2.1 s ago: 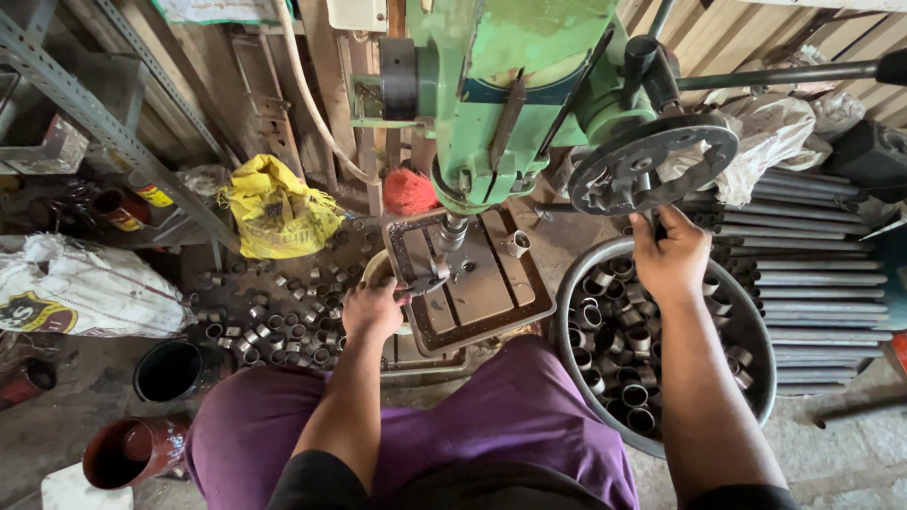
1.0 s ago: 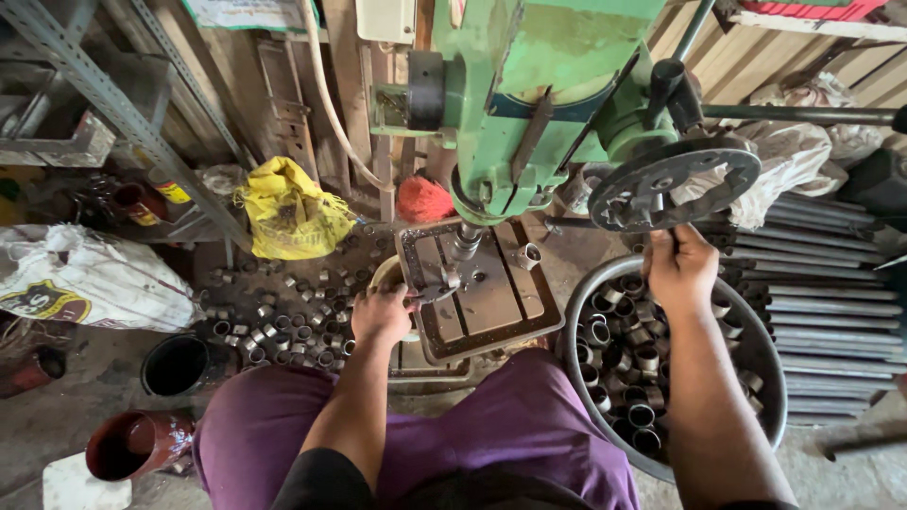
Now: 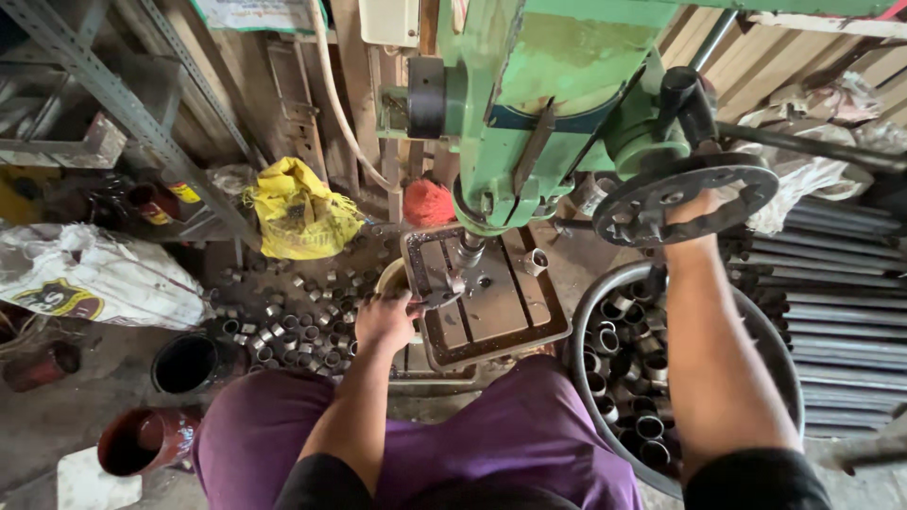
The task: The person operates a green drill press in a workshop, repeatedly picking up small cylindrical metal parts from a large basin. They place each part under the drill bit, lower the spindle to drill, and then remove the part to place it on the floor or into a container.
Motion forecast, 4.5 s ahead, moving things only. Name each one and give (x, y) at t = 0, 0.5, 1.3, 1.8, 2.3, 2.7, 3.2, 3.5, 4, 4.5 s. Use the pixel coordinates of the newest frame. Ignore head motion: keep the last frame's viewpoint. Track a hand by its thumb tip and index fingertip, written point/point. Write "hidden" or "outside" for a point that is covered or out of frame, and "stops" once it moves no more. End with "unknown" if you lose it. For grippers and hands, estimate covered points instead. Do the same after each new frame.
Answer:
three-spoke drill feed lever with black knobs: (694, 108) (692, 108) (684, 106) (683, 99) (679, 94) (696, 100) stops
red-handled pliers: (432, 302) (432, 303) (431, 300) (430, 297) (430, 297) (440, 296) (409, 285) (373, 307) (357, 318) (403, 333)
short steel ring: (455, 285) (454, 286) (454, 282) (453, 279) (452, 280) (460, 277) (433, 268) (396, 288) hidden hidden
short steel ring: hidden hidden hidden hidden hidden hidden hidden (744, 403) (734, 390) (636, 350)
left hand: (421, 311)/(412, 302) (416, 317)/(407, 305) (420, 309)/(408, 301) (419, 306)/(409, 298) (418, 309)/(406, 298) (428, 317)/(412, 302) (387, 310)/(381, 293) (358, 317)/(347, 298) (349, 343)/(332, 329) (378, 353)/(388, 346)
right hand: (710, 143)/(676, 133) (779, 72)/(751, 55) (712, 239)/(715, 238) (677, 235)/(689, 240) (677, 243)/(694, 231) (794, 252)/(906, 209) (840, 372)/(853, 366) (731, 403)/(749, 388) (713, 387)/(729, 377) (655, 339)/(640, 327)

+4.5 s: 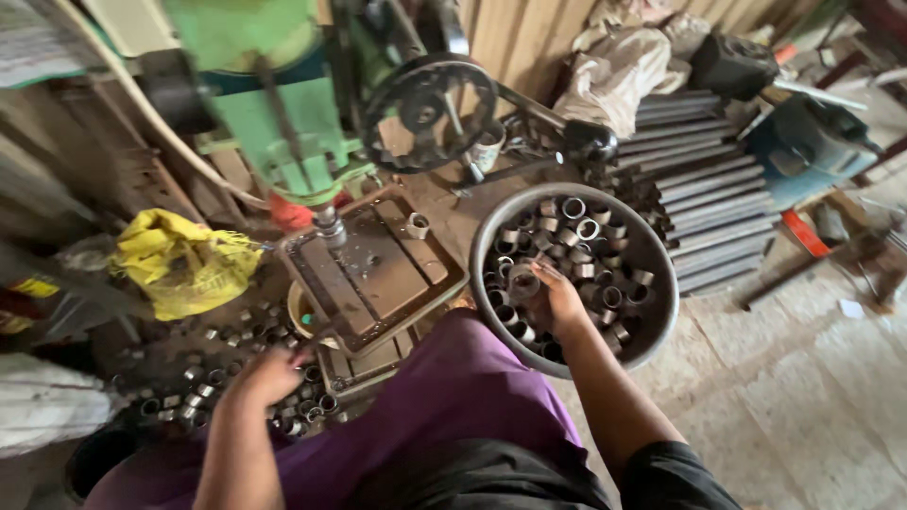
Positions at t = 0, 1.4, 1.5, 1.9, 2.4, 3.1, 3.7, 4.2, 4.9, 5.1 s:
three-spoke drill feed lever with black knobs: (439, 35) (439, 35) (439, 35) (459, 48) (467, 46) (458, 51) (467, 52) (462, 50) (469, 49) (471, 47)
red-handled pliers: (315, 343) (348, 312) (334, 311) (328, 302) stops
short steel ring: (523, 280) (366, 288) (352, 284) (344, 280) stops
left hand: (293, 371)/(304, 361) (330, 331)/(315, 320) (325, 325)/(306, 307) (320, 319)/(312, 301) (321, 317)/(310, 300) (319, 321)/(311, 309) (319, 321)/(310, 306) (317, 318)/(303, 315) stops
right hand: (535, 265)/(521, 260) (553, 183)/(518, 191) (615, 138)/(549, 146) (559, 157)/(544, 134) (507, 186)/(507, 168) (506, 184)/(513, 162) (498, 188)/(503, 169) (493, 185)/(502, 166) (491, 185)/(497, 166) (492, 185)/(496, 175)

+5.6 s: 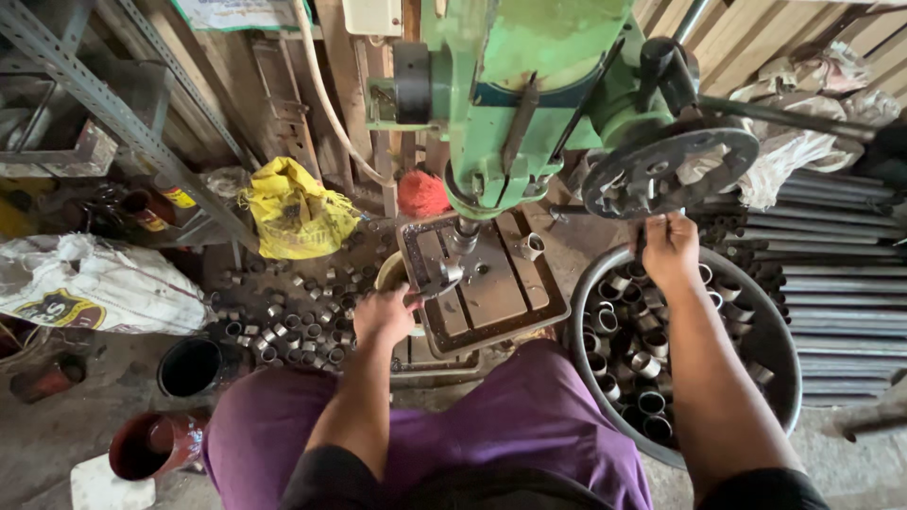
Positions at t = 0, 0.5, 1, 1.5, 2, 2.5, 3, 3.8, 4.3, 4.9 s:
red-handled pliers: (431, 290) (433, 294) (431, 292) (432, 292) (433, 290) (440, 292) (421, 291) (366, 322) (478, 333) (488, 335)
short steel ring: hidden hidden hidden hidden hidden hidden hidden hidden (590, 328) (519, 318)
left hand: (419, 303)/(410, 297) (417, 308)/(409, 298) (415, 308)/(407, 290) (417, 307)/(408, 291) (419, 305)/(411, 300) (425, 305)/(418, 297) (399, 316)/(389, 291) (358, 343)/(357, 330) (446, 350)/(460, 339) (453, 360)/(467, 342)
right hand: (651, 210)/(636, 227) (684, 39)/(656, 12) (681, 209)/(668, 206) (674, 220)/(681, 197) (650, 211)/(655, 206) (773, 238)/outside (817, 311)/(842, 299) (754, 398)/(749, 390) (610, 336)/(605, 328) (543, 317)/(538, 301)

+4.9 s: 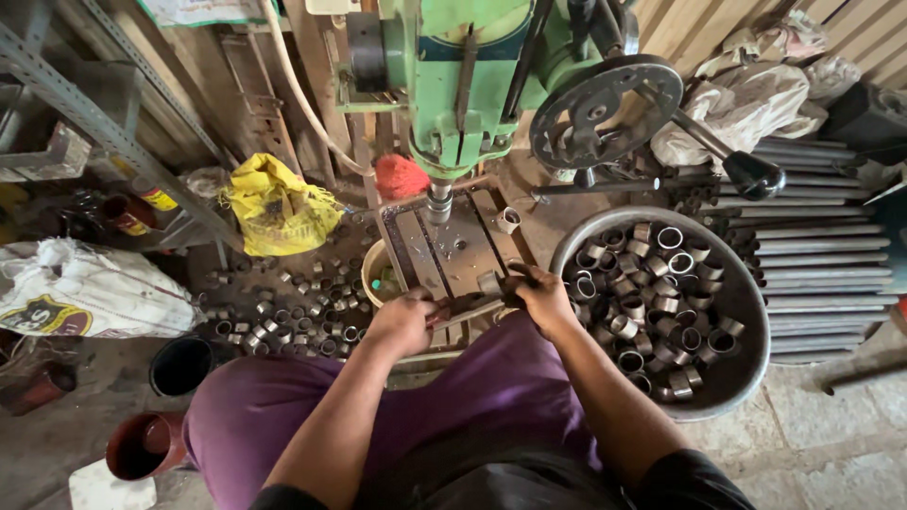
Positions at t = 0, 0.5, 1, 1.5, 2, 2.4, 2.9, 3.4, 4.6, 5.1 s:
red-handled pliers: (459, 303) (412, 273) stops
short steel ring: (489, 285) (430, 255) stops
left hand: (425, 328)/(439, 312) (402, 284)/(390, 276) (400, 280)/(391, 270) (400, 278)/(391, 267) (399, 276)/(390, 266) (398, 276)/(390, 262) (398, 280)/(389, 264) (396, 283)/(390, 270) stops
right hand: (512, 283)/(507, 269) (782, 161)/(732, 152) (656, 197)/(647, 171) (650, 191)/(651, 164) (620, 184)/(635, 162) (616, 181)/(630, 162) (626, 189)/(631, 173) (660, 176)/(660, 162) (612, 183)/(624, 166) (617, 186)/(628, 170)

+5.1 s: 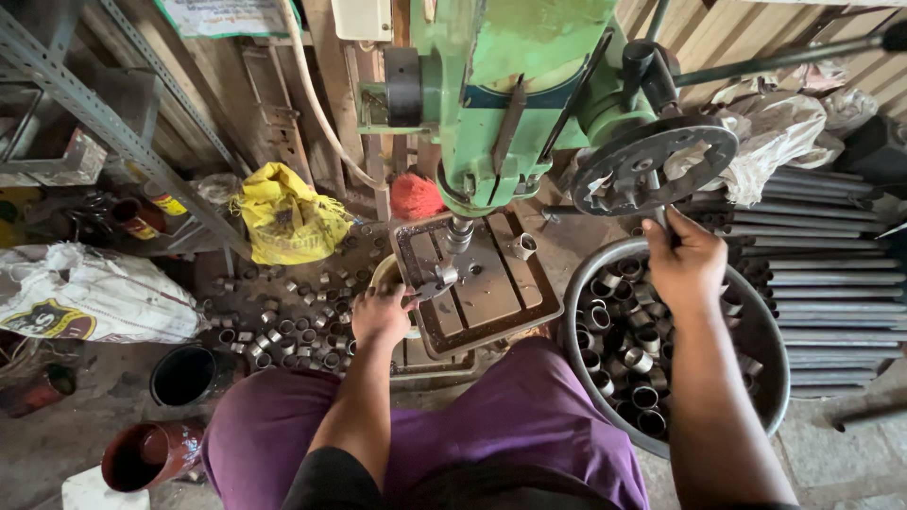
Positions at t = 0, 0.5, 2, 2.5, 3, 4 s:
three-spoke drill feed lever with black knobs: (658, 76) (662, 81) (678, 77) (664, 79) (662, 76) (664, 67)
right hand: (648, 221)/(659, 206) (639, 221)/(648, 208) (708, 41)/(671, 22) (742, 165)/(751, 194) (664, 220)/(665, 211) (713, 236)/(837, 187)

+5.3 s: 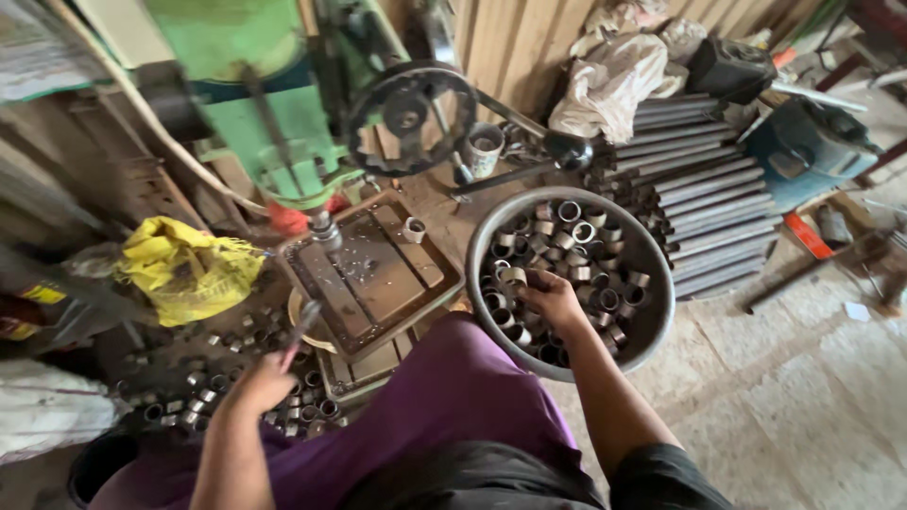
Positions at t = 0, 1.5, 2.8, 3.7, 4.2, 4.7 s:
three-spoke drill feed lever with black knobs: (431, 34) (431, 34) (453, 50) (443, 50) (453, 57) (453, 51)
red-handled pliers: (299, 333) (370, 329) (325, 302) stops
short steel ring: (513, 279) (387, 306) (342, 281) stops
left hand: (285, 381)/(293, 360) (336, 358)/(354, 344) (314, 317)/(305, 309) (311, 317)/(304, 310) (311, 319)/(301, 313) (301, 317)/(301, 311)
right hand: (521, 288)/(518, 272) (475, 283)/(475, 256) (494, 186)/(497, 166) (494, 183)/(491, 175) (481, 188)/(481, 180) (480, 187)/(481, 175)

